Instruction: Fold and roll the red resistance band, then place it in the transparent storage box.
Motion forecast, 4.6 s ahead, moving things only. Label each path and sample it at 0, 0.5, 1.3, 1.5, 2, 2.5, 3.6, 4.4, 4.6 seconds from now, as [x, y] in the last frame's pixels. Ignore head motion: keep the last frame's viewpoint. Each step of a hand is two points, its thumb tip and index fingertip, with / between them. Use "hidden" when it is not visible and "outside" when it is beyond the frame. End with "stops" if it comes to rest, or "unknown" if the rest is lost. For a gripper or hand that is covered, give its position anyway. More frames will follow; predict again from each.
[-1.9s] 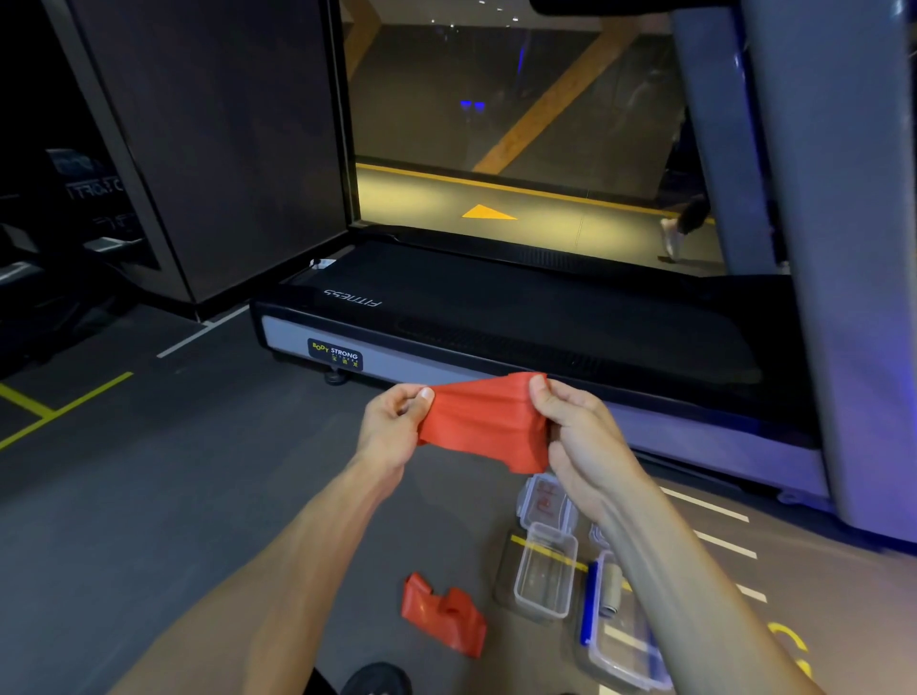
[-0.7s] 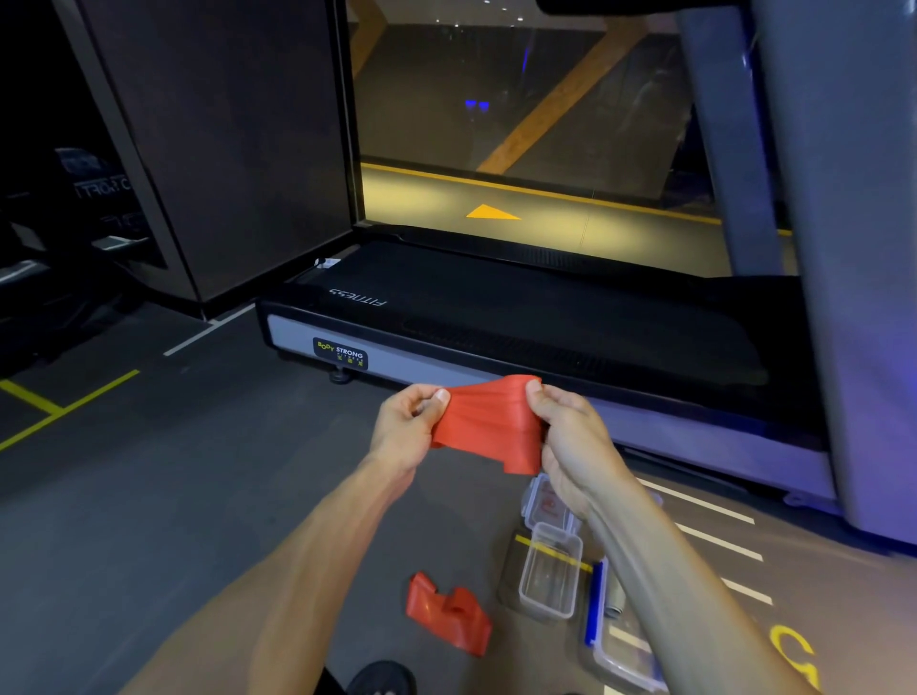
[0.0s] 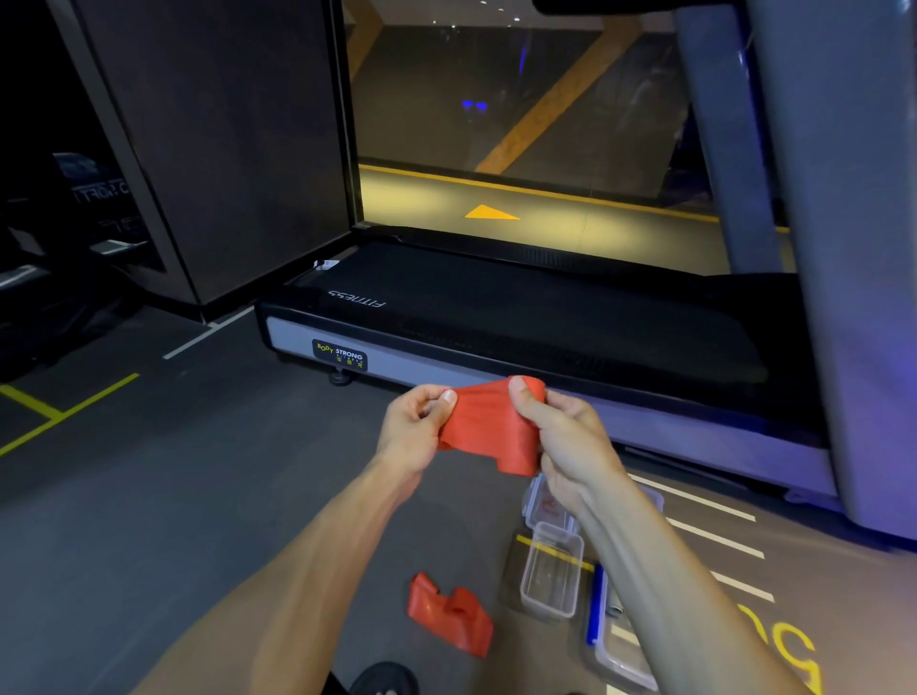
red resistance band: [497, 424] [512, 424] [534, 426] [554, 432] [562, 434] [563, 426] [598, 409] [568, 401] [560, 436]
left hand: [452, 394]/[461, 402] [474, 394]/[484, 402] [503, 397]/[511, 403] [522, 398]/[530, 404] [538, 398]/[548, 395] [551, 389]/[546, 392] [599, 406]/[601, 384] [560, 398]/[563, 390] [551, 431]/[556, 429]
right hand: [508, 381]/[497, 397] [501, 371]/[507, 394] [552, 392]/[536, 402] [564, 376]/[547, 402] [571, 389]/[563, 408] [581, 381]/[568, 404] [612, 382]/[589, 384] [571, 384]/[572, 382] [560, 418]/[566, 416]

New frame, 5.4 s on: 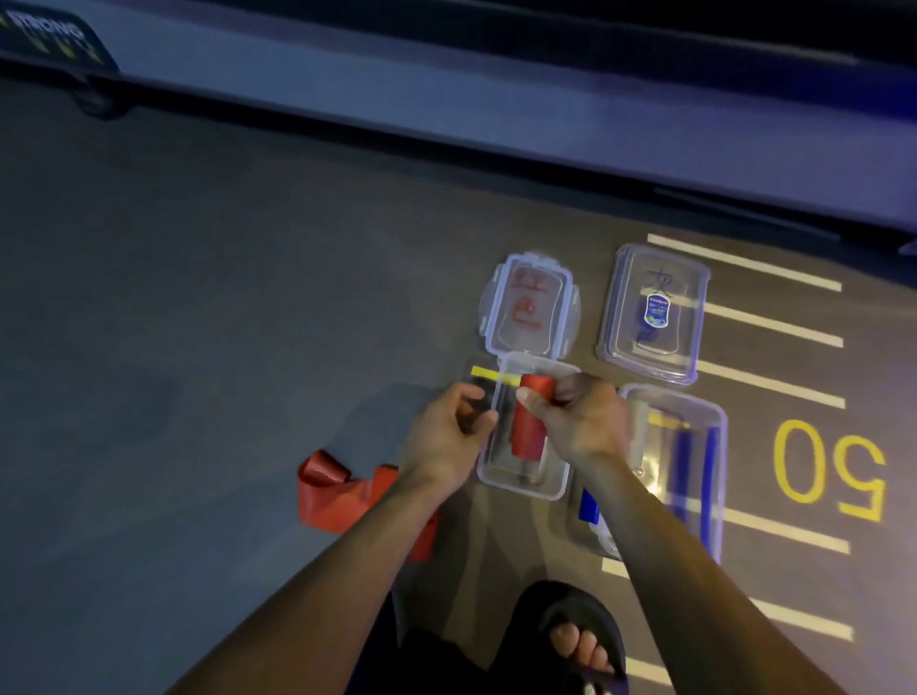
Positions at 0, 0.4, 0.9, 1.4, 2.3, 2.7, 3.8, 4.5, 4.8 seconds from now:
red resistance band: [532, 418] [517, 403] [514, 406] [512, 403] [514, 407] stops
red resistance band: [351, 503] [351, 503] [351, 503] [351, 503] [351, 503] [351, 503] [395, 514] outside hidden
left hand: [490, 413]/[486, 398] [502, 421]/[504, 355] [499, 423]/[501, 359] [496, 424]/[503, 363] [461, 425]/[481, 376] [452, 439]/[466, 395] [393, 538]/[400, 496] outside/[221, 599] unknown
right hand: [510, 388]/[537, 401] [511, 381]/[542, 377] [514, 381]/[533, 379] [517, 397]/[523, 381] [522, 424]/[525, 388] [531, 425]/[524, 396] [414, 546]/[415, 500] unknown

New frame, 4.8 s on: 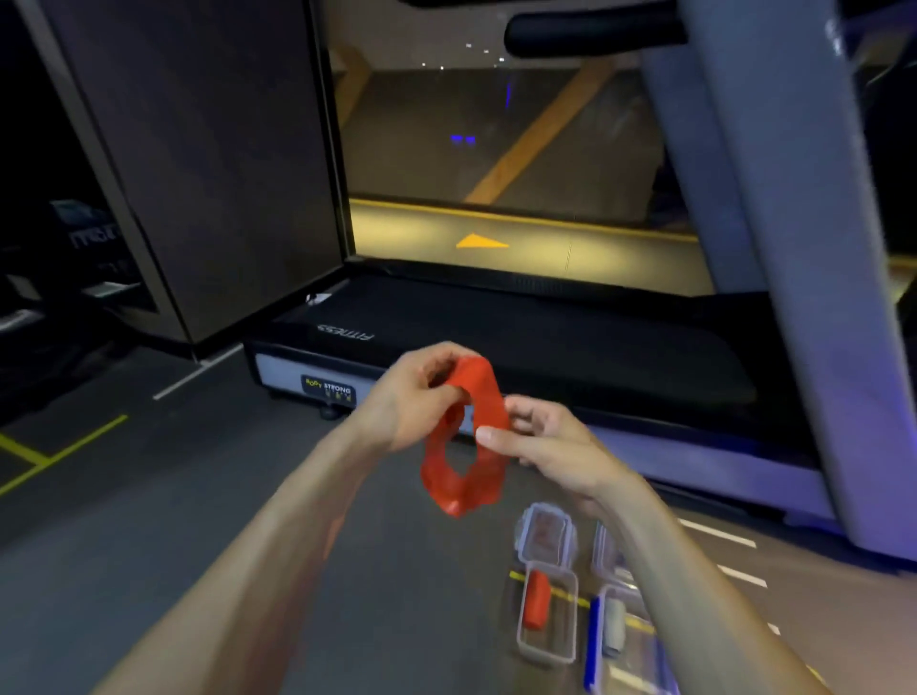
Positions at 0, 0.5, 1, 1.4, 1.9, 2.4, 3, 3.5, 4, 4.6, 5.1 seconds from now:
red resistance band: [473, 437] [439, 467] [465, 510] [477, 468] [466, 525] [445, 483] [454, 515] [452, 510] [453, 510] [455, 517] [462, 521]
left hand: [460, 394]/[479, 376] [378, 420]/[390, 403] [434, 514]/[442, 462] [462, 483]/[451, 478] [447, 443]/[435, 442] [443, 443]/[434, 417] [449, 436]/[453, 428] [449, 433]/[456, 428] [448, 433]/[460, 426] [452, 429]/[460, 420] [460, 437]/[464, 434]
right hand: [482, 439]/[478, 429] [484, 463]/[477, 472] [480, 433]/[466, 404] [488, 434]/[469, 411] [463, 439]/[483, 421] [461, 432]/[456, 430] [470, 429]/[465, 426] [473, 428]/[469, 426] [477, 433]/[474, 424] [485, 425]/[477, 415] [484, 440]/[482, 431]

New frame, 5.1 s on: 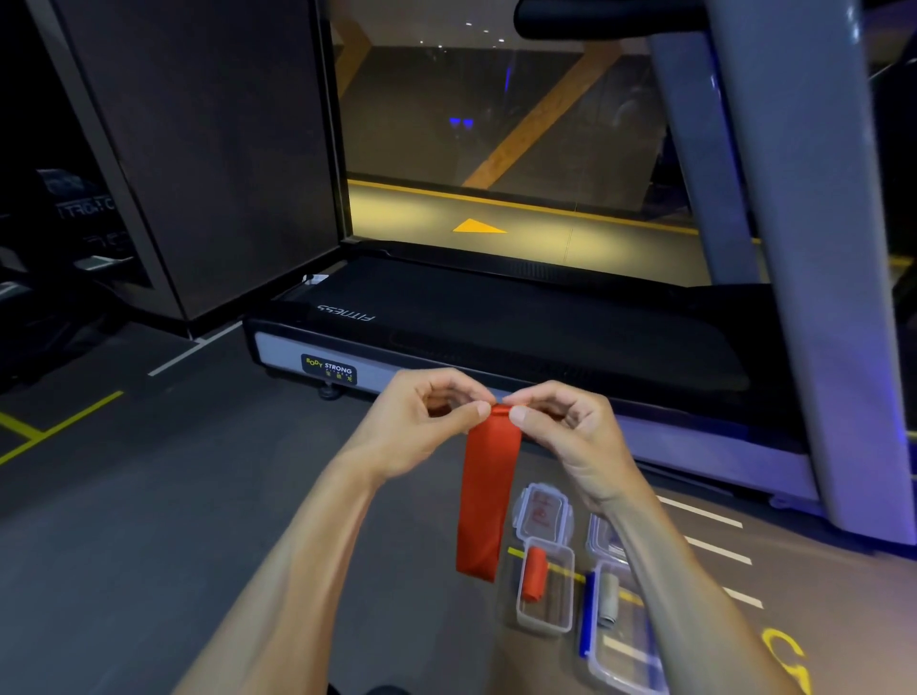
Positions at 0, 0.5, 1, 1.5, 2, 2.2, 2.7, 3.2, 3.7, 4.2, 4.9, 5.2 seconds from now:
red resistance band: [487, 490] [480, 478] [478, 477] [487, 479] [494, 482] [488, 481] [476, 482] [475, 492] [463, 484] [468, 488] [449, 496] [465, 494]
left hand: [487, 410]/[491, 407] [486, 406]/[494, 393] [488, 416]/[500, 408] [494, 426]/[500, 427] [509, 393]/[506, 423] [504, 387]/[499, 426] [499, 391]/[494, 417] [498, 395]/[483, 425] [501, 402]/[492, 426] [495, 406]/[496, 427] [491, 416]/[473, 443] [485, 414]/[489, 445]
right hand: [511, 413]/[507, 405] [503, 413]/[500, 410] [511, 397]/[507, 392] [514, 396]/[511, 392] [518, 394]/[518, 390] [517, 395]/[518, 391] [507, 403]/[509, 395] [499, 409]/[507, 409] [502, 412]/[510, 417] [498, 410]/[518, 416] [496, 426]/[495, 424] [489, 429]/[497, 433]

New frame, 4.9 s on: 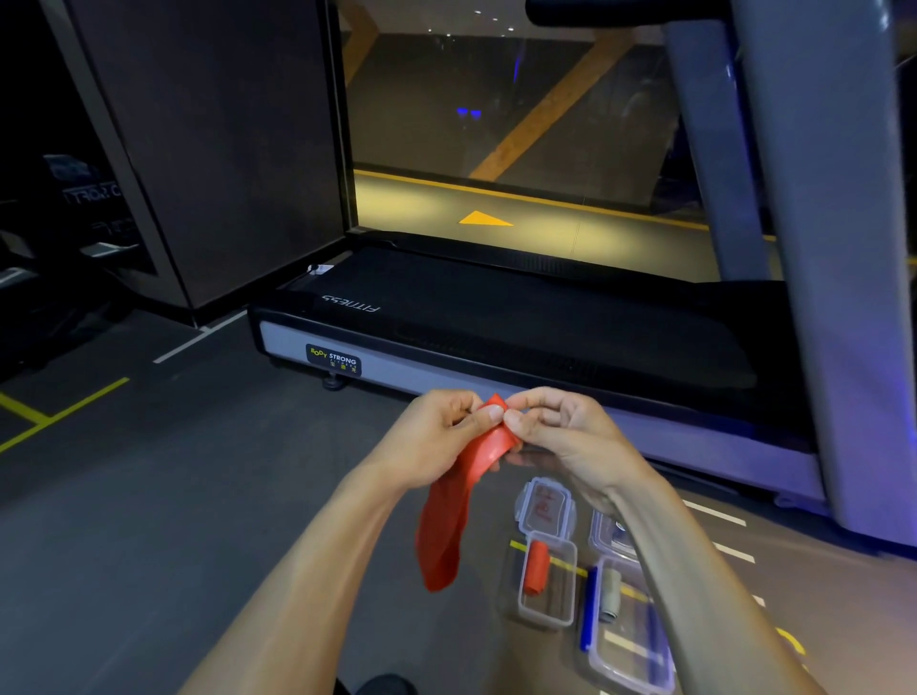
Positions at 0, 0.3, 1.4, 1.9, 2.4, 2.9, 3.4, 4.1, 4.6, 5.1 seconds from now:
red resistance band: [456, 489] [471, 487] [463, 497] [451, 497] [462, 480] [466, 478] [465, 481] [474, 487] [458, 486] [454, 477]
left hand: [499, 409]/[480, 436] [493, 406]/[497, 438] [493, 420]/[493, 446] [495, 421]/[475, 449] [489, 444]/[490, 455] [494, 439]/[485, 457] [491, 429]/[485, 459] [507, 423]/[493, 456] [495, 415]/[490, 451] [488, 437]/[480, 452]
right hand: [505, 419]/[503, 416] [497, 422]/[505, 426] [498, 434]/[524, 429] [497, 430]/[489, 427] [502, 421]/[501, 422] [500, 427]/[509, 423] [501, 430]/[515, 426] [495, 448]/[523, 431] [500, 428]/[492, 428] [506, 419]/[503, 422]

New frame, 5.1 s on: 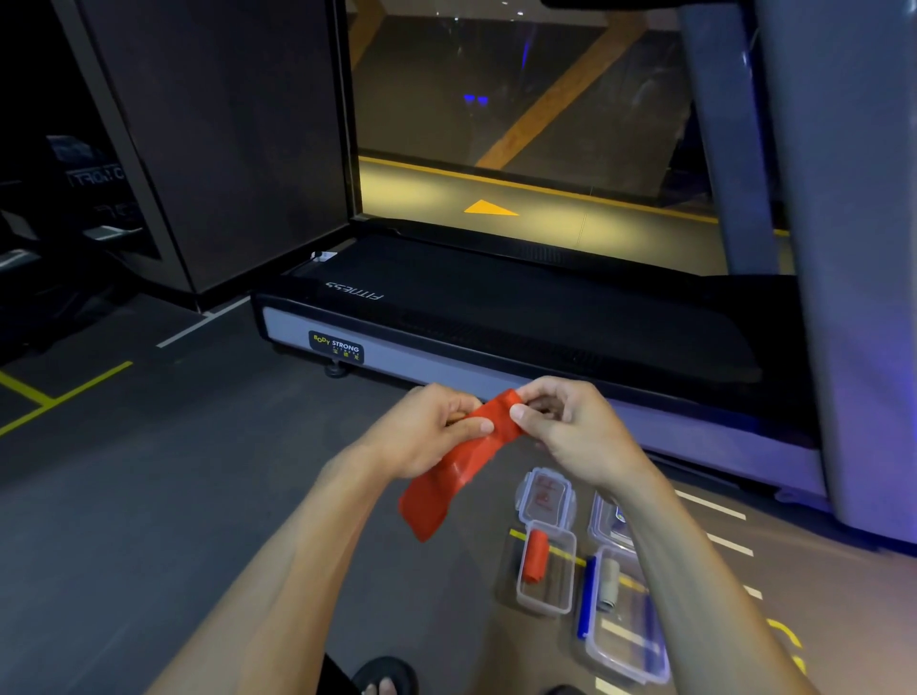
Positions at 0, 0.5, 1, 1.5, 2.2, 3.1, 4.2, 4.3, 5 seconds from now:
right hand: [511, 407]/[507, 410] [504, 427]/[521, 416] [493, 440]/[507, 422] [495, 415]/[482, 416] [505, 421]/[507, 417] [488, 423]/[493, 427] [475, 420]/[475, 434] [487, 421]/[474, 433] [479, 424]/[513, 424]

